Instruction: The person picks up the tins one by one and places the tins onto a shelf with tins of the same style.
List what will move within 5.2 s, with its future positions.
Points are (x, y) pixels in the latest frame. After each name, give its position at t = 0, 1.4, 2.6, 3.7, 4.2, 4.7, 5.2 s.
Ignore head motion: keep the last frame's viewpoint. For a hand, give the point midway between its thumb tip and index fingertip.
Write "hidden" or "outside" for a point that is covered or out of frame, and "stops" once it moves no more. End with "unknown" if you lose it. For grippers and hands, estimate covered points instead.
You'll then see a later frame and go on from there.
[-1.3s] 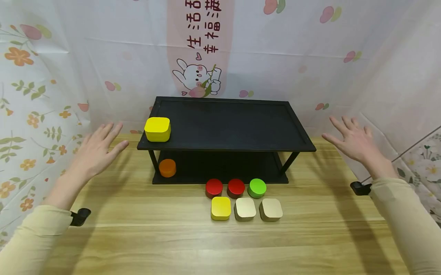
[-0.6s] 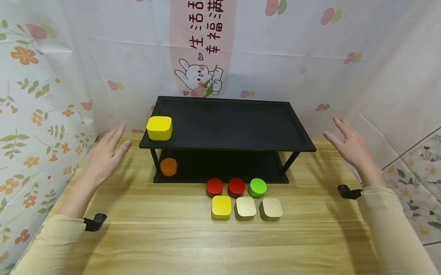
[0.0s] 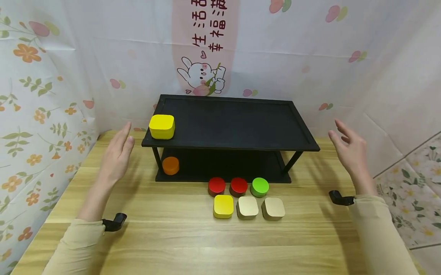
left hand: (132, 128) (150, 136) stops
right hand: (337, 125) (327, 140) (308, 162) (286, 176) (281, 185) (278, 197) (275, 205)

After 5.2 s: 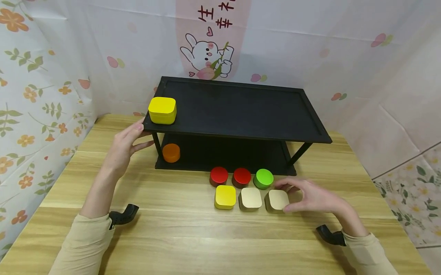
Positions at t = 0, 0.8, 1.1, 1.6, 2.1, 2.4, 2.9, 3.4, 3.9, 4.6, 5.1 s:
gold square tin: (277, 201) (277, 201) (279, 202) (278, 202) (282, 198) (283, 195) (284, 191) (279, 183) (273, 176) (264, 156) (257, 142)
right hand: (281, 199) (281, 204) (282, 205) (282, 205) (284, 201) (285, 198) (286, 193) (282, 186) (275, 179) (266, 157) (259, 143)

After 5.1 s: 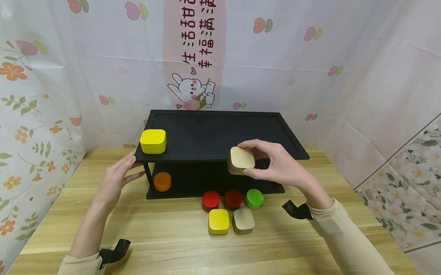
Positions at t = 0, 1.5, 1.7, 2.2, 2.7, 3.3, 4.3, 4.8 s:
gold square tin: (241, 160) (207, 138) (204, 137) (199, 138) (195, 140) stops
right hand: (243, 161) (209, 137) (206, 137) (201, 136) (197, 138) (197, 139) (204, 135) (214, 136)

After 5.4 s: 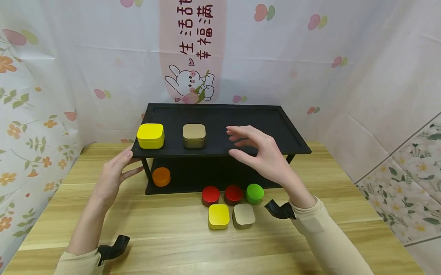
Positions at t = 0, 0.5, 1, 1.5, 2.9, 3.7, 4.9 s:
right hand: (230, 142) (238, 159) (242, 175) (245, 188) (245, 211) (245, 219) (245, 216)

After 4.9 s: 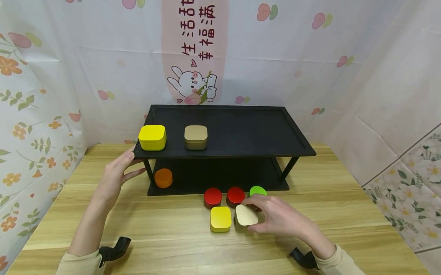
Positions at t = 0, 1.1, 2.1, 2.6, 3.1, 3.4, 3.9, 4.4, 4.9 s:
gold square tin: (246, 216) (248, 206) (249, 187) (249, 172) (247, 157) (246, 151) (244, 141) (240, 137) (239, 137)
right hand: (247, 219) (247, 208) (251, 187) (250, 174) (248, 158) (246, 152) (245, 142) (241, 137) (240, 136)

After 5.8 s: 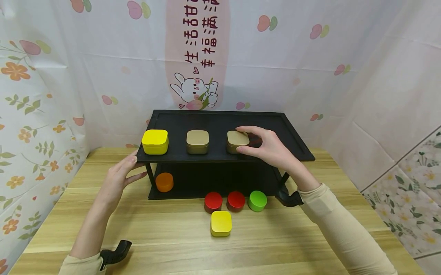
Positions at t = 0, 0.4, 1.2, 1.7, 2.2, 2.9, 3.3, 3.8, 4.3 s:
right hand: (239, 140) (240, 139) (251, 142) (257, 146) (261, 152) (251, 170) (245, 181) (238, 191) (232, 201)

